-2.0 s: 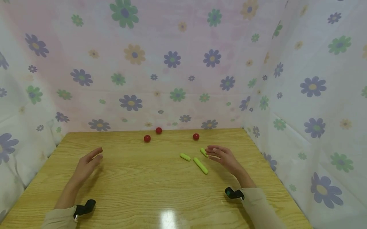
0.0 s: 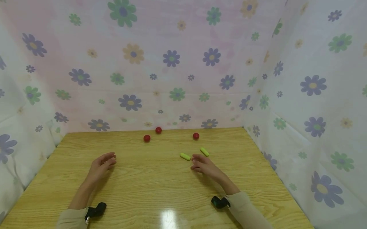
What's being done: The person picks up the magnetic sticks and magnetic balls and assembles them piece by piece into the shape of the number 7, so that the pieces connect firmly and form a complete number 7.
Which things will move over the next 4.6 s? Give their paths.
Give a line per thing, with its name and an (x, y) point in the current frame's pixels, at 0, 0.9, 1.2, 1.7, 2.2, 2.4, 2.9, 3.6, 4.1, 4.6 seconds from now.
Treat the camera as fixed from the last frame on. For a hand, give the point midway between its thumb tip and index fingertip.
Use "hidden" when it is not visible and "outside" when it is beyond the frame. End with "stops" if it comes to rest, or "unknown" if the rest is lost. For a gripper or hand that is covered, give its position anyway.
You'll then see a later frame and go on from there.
short lime-green magnetic stick: (185, 156) (185, 156) (185, 157) (182, 157) (179, 155) (177, 154) (175, 152) stops
left hand: (116, 156) (128, 154) (132, 153) (138, 148) (142, 143) (144, 141) (148, 137) (151, 138) (150, 138) (151, 142)
right hand: (197, 159) (191, 158) (189, 159) (187, 160) (183, 157) (181, 155) (180, 152) stops

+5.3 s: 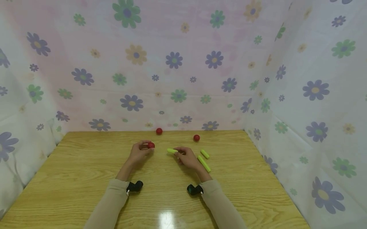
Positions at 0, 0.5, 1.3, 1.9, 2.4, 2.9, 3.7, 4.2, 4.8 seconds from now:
short lime-green magnetic stick: (173, 151) (171, 151) (167, 150) (164, 150) stops
right hand: (177, 152) (176, 151) (172, 150) (169, 149) (169, 149) (170, 149) (171, 149) (172, 149) (175, 148)

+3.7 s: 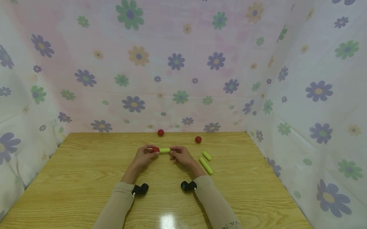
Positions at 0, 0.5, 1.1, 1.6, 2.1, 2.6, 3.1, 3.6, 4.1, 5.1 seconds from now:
right hand: (173, 151) (174, 151) (177, 149) (186, 142) (195, 136) (205, 134) (205, 137) (202, 138) stops

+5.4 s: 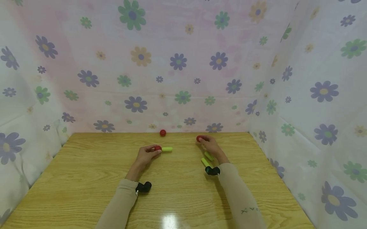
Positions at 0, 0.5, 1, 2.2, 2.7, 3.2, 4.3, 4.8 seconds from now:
red magnetic ball: (200, 139) (195, 138) (186, 143) (179, 148) stops
right hand: (202, 138) (199, 137) (189, 143) (182, 147) stops

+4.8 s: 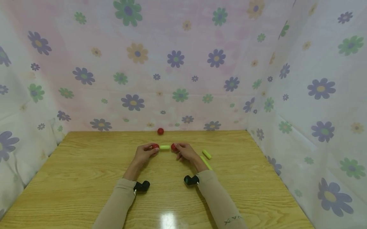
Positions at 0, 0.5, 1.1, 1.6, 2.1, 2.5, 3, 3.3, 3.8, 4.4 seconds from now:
right hand: (177, 145) (177, 146) (178, 147) (179, 147) (182, 147) (185, 146) (197, 144) (202, 148) (207, 159) (204, 164)

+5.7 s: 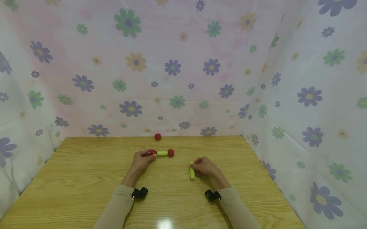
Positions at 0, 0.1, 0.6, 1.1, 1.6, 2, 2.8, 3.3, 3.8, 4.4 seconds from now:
long lime-green magnetic stick: (192, 170) (192, 170) (192, 171) (183, 174) (177, 174) (173, 170) (168, 165) stops
right hand: (195, 167) (195, 167) (195, 166) (185, 168) (179, 169) (175, 167) (171, 162) stops

